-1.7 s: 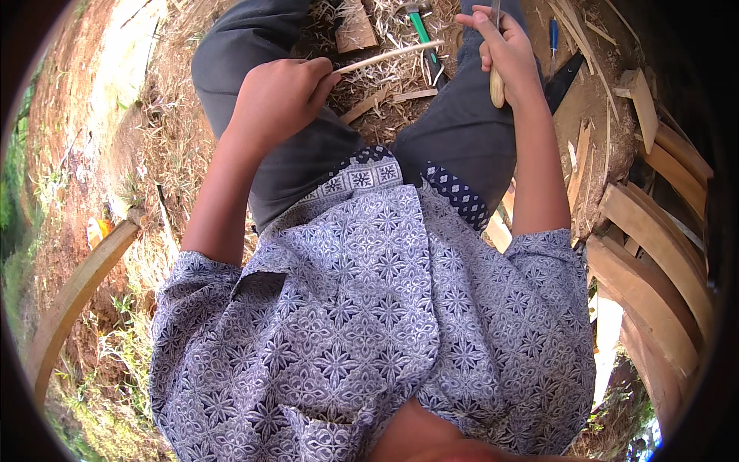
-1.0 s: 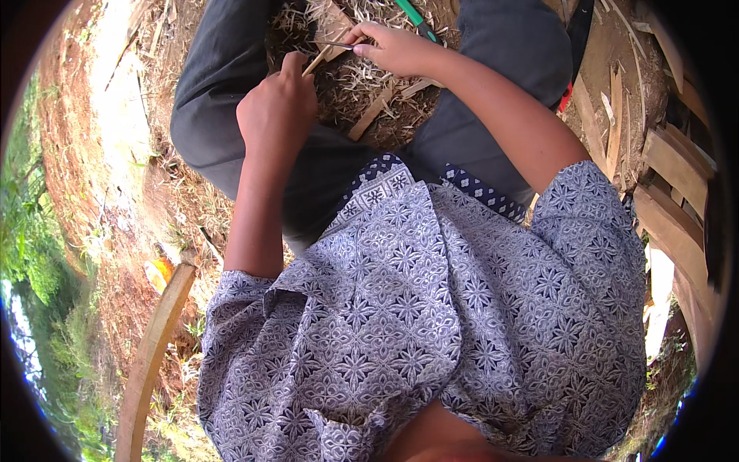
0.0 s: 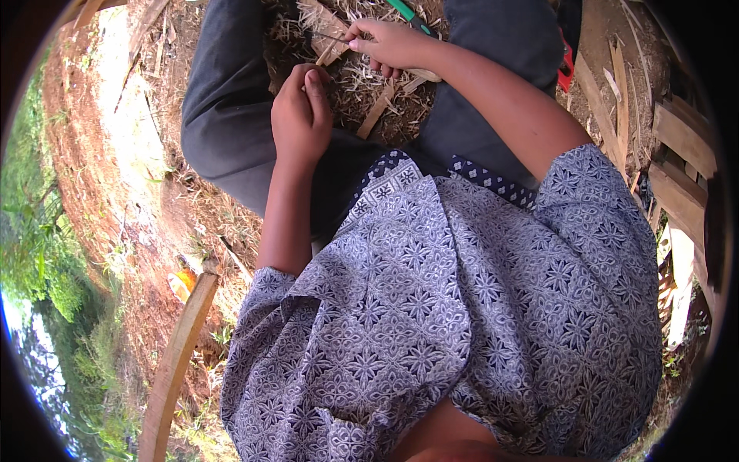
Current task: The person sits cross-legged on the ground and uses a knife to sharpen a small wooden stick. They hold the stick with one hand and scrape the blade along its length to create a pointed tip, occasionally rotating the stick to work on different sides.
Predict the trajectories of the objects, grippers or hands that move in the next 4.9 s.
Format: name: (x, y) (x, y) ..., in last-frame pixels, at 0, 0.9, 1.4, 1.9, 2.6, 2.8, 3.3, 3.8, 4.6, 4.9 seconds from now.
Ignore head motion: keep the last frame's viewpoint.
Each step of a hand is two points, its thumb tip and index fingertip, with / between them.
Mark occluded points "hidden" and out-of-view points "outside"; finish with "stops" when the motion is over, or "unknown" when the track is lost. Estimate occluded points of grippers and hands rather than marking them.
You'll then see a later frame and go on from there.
thin wooden stick: (319, 62) (356, 66) (381, 67) (384, 70) (381, 67) (391, 68) (387, 68) (397, 72) (395, 66) (390, 61)
knife with wooden handle: (351, 43) (385, 53) (392, 44) (403, 41) (399, 43) (409, 30) (410, 47) (401, 34) hidden hidden
left hand: (315, 72)/(324, 79) (380, 74)/(371, 78) (414, 78)/(398, 81) (422, 84)/(406, 88) (416, 78)/(401, 80) (428, 80)/(413, 81) (426, 79)/(407, 82) (435, 85)/(416, 86) (423, 75)/(412, 77) (421, 71)/(406, 75)
right hand: (349, 44)/(350, 41) (384, 50)/(395, 48) (392, 41)/(402, 38) (405, 44)/(423, 40) (397, 43)/(414, 40) (414, 31)/(429, 32) (409, 46)/(428, 41) (404, 35)/(420, 33) (399, 29)/(413, 28) (392, 25)/(404, 23)

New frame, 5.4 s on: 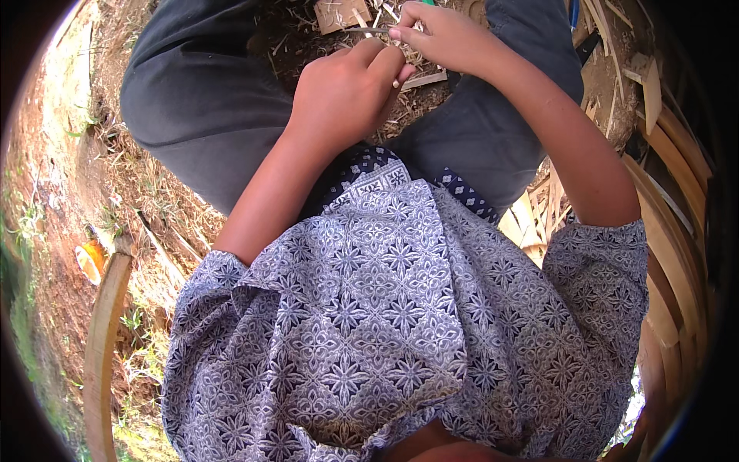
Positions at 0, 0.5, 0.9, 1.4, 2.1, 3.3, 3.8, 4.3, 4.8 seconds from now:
thin wooden stick: (375, 46) (385, 52) (382, 50) (390, 56) (385, 54) (368, 39) (369, 34) outside outside
knife with wooden handle: (393, 31) (387, 15) (400, 34) (384, 17) (393, 25) (383, 24) (373, 19) (387, 41) (366, 22)
left hand: (406, 71)/(388, 69) (413, 78)/(400, 74) (409, 78)/(399, 72) (417, 86)/(406, 79) (416, 80)/(401, 78) (385, 46)/(376, 47) (383, 39)/(371, 45) outside outside
right hand: (395, 31)/(410, 32) (390, 17)/(402, 20) (406, 35)/(419, 36) (385, 18)/(398, 20) (394, 26)/(409, 28) (378, 24)/(393, 29) (375, 21)/(389, 23) (370, 36)/(376, 28) (371, 32)/(373, 23)

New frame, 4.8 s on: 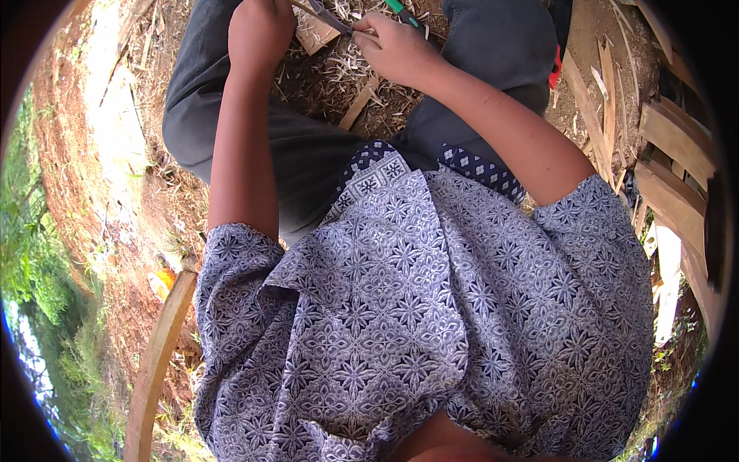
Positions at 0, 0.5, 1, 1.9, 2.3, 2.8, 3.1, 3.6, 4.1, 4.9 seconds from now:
thin wooden stick: (298, 6) (295, 16) (299, 19) (317, 55) (344, 67) (366, 59) (372, 61) (370, 65) stops
knife with wooden handle: (352, 32) (338, 41) (332, 36) (342, 38) (354, 31) (385, 29) (381, 22) (387, 34) (373, 24) (363, 28)
left hand: outside outside/(270, 1) outside/(281, 3) (324, 60)/(321, 57) (365, 82)/(353, 83) (398, 72)/(375, 78) (404, 71)/(382, 77) (403, 75)/(380, 81) (398, 72)/(378, 76) (395, 71)/(372, 75)
right hand: (359, 41)/(360, 31) (348, 58)/(345, 40) (345, 56)/(343, 39) (339, 45)/(339, 32) (360, 34)/(347, 27) (386, 29)/(399, 25) (380, 23)/(392, 22) (388, 34)/(412, 29) (372, 23)/(394, 21) (357, 25)/(385, 15)

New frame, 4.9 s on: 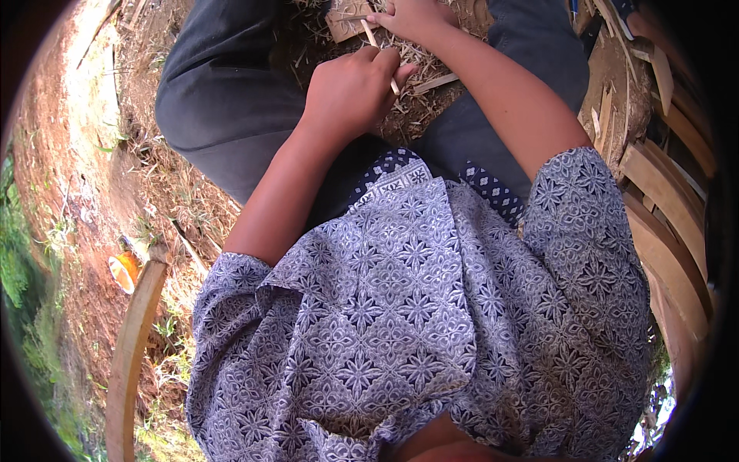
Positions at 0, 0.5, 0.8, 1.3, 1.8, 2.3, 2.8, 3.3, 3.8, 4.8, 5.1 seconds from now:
thin wooden stick: (380, 55) (376, 52) (379, 51) (368, 39) (371, 40) (372, 43) (371, 47) stops
knife with wooden handle: (374, 17) (390, 24) (379, 15) (371, 2) (389, 20) (373, 7) (382, 20) (370, 12) (383, 19) (372, 21) (374, 22)
left hand: (409, 68)/(384, 67) (404, 66)/(382, 65) (408, 64)/(382, 65) (397, 52)/(374, 53) (391, 56)/(380, 52) (391, 58)/(379, 55) (390, 64)/(378, 63) (395, 71)/(382, 69) (391, 65)/(378, 63) (384, 70)/(386, 67) (391, 70)/(385, 66)
right hand: (370, 14)/(398, 9) (393, 23)/(419, 19) (380, 16)/(403, 14) (372, 4)/(395, 2) (386, 20)/(415, 19) (370, 9)/(391, 8) (381, 19)/(411, 18) (376, 5)/(396, 4) (384, 20)/(411, 20) (377, 20)/(400, 21) (377, 12)/(391, 10)

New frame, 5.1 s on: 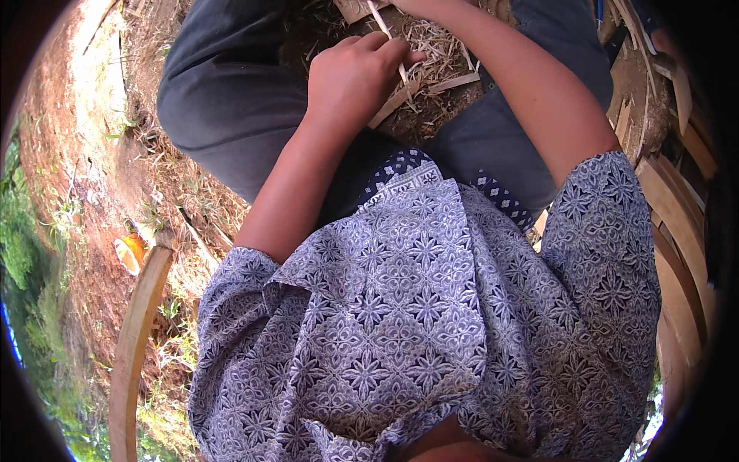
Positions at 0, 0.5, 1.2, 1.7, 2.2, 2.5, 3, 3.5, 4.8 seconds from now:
left hand: (407, 59)/(401, 54) (400, 57)/(401, 54) (407, 57)/(389, 57) (406, 55)/(390, 53) (403, 56)/(395, 53) (402, 52)/(392, 48) (402, 55)/(395, 52) (396, 48)/(387, 45) (396, 46)/(387, 45)
right hand: outside (392, 7)/(420, 9) outside (390, 3)/(414, 1) (404, 5)/(436, 7) (396, 7)/(426, 8) outside (386, 4)/(410, 9) outside

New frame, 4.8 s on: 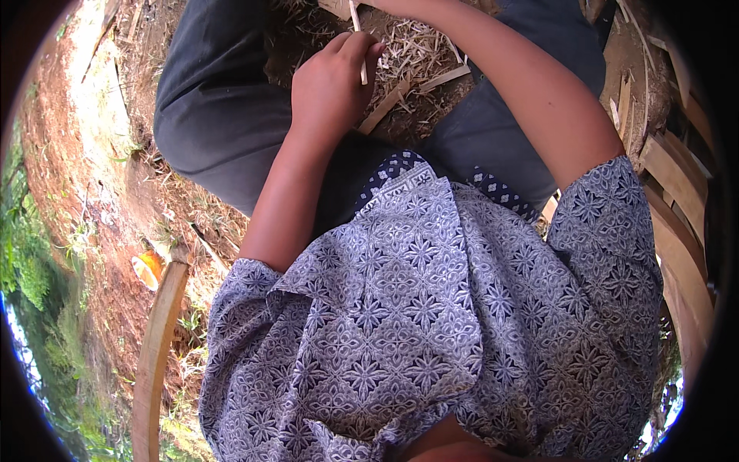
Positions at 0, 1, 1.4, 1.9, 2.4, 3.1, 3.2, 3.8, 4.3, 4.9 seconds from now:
thin wooden stick: (359, 39) (352, 39) (348, 39) (340, 37) (341, 33) (319, 38) (324, 38) (333, 39) (345, 35) (345, 41)
knife with wooden handle: hidden (378, 1) (359, 14) (378, 8) outside (347, 3) (352, 2) (361, 2) stops
left hand: (380, 49)/(371, 48) (369, 48)/(363, 51) (366, 47)/(359, 49) (357, 42)/(352, 45) (359, 41)/(354, 43) (332, 38)/(338, 40) (335, 37)/(341, 39) (348, 39)/(344, 47) (362, 44)/(355, 48) (360, 47)/(353, 52)
right hand: outside (381, 1)/outside (366, 13)/outside (382, 5)/(381, 3) outside (355, 4)/(358, 4) (360, 1)/(364, 1) (371, 5)/(372, 2) outside outside

